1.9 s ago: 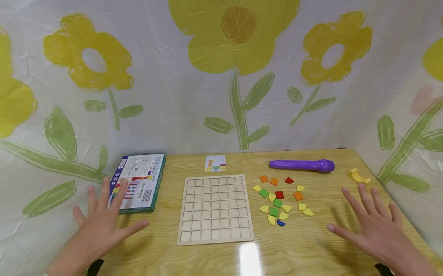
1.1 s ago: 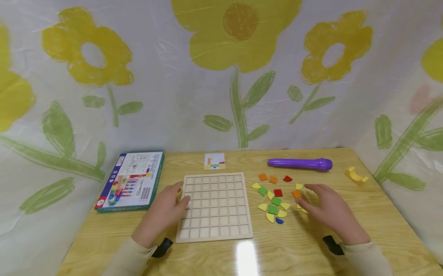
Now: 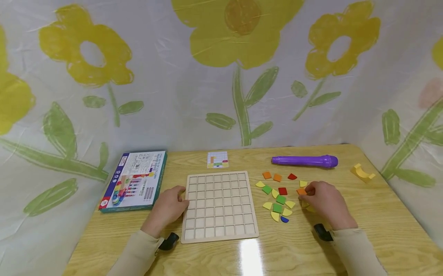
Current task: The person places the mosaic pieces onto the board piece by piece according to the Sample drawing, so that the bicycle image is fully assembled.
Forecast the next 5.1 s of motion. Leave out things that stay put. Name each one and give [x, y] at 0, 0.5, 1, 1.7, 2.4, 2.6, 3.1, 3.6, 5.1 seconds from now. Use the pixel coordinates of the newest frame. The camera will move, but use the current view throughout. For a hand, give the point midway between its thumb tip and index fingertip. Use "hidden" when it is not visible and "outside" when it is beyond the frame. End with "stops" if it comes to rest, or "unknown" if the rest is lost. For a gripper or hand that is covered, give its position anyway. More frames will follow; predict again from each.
orange square tile: [302, 192] [301, 192] [301, 192] [282, 188] [214, 191] [205, 193] [200, 194] stops
right hand: [296, 195] [296, 194] [296, 194] [276, 191] [210, 191] [202, 193] [199, 194] [199, 194] [203, 190]

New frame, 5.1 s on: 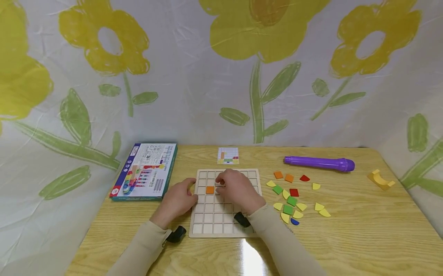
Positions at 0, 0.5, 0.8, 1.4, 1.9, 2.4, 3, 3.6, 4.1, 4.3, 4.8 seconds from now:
orange square tile: [289, 178] [289, 178] [288, 178] [288, 178] [289, 178] [282, 179] [239, 186] [210, 198] stops
right hand: [212, 186] [256, 180] [275, 176] [280, 177] [281, 178] [274, 178] [233, 186] [207, 195] stops

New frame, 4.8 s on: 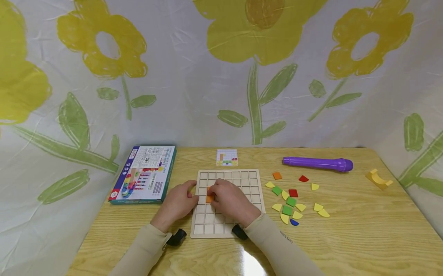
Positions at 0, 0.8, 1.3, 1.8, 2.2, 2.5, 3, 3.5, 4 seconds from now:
orange square tile: [277, 176] [277, 176] [277, 176] [277, 176] [277, 176] [277, 176] [277, 176] [277, 177] [265, 179]
right hand: [205, 197] [206, 197] [205, 196] [233, 185] [265, 177] [272, 174] [272, 176] [271, 178] [259, 179]

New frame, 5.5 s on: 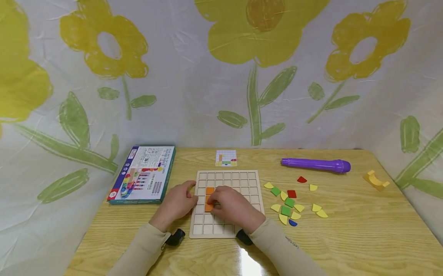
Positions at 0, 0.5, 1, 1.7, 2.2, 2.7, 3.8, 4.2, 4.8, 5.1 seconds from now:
right hand: [206, 205] [205, 206] [205, 207] [205, 207] [205, 206] [212, 202] [273, 204] [269, 206] [266, 206] [265, 207]

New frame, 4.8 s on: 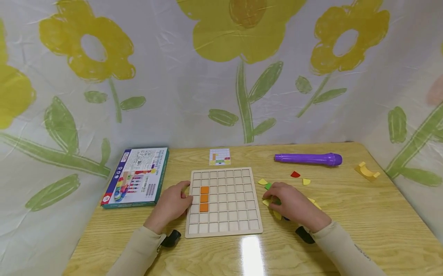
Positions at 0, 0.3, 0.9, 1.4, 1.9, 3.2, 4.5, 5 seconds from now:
yellow quarter-circle tile: [266, 202] [265, 203] [264, 202] [241, 191] [216, 190] stops
right hand: [260, 202] [259, 203] [258, 202] [235, 192] [211, 190] [207, 189] [215, 191] [259, 197]

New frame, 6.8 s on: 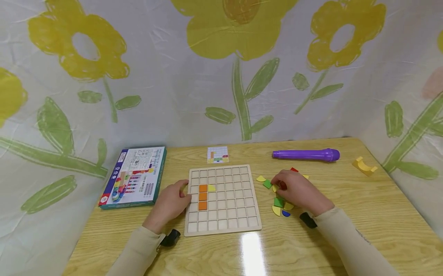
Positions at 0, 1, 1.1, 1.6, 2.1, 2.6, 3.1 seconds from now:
yellow quarter-circle tile: [274, 189] [274, 191] [275, 191] [250, 194] [202, 209] [193, 216] [192, 217]
right hand: [268, 187] [268, 192] [268, 192] [245, 195] [198, 209] [190, 214] [190, 216]

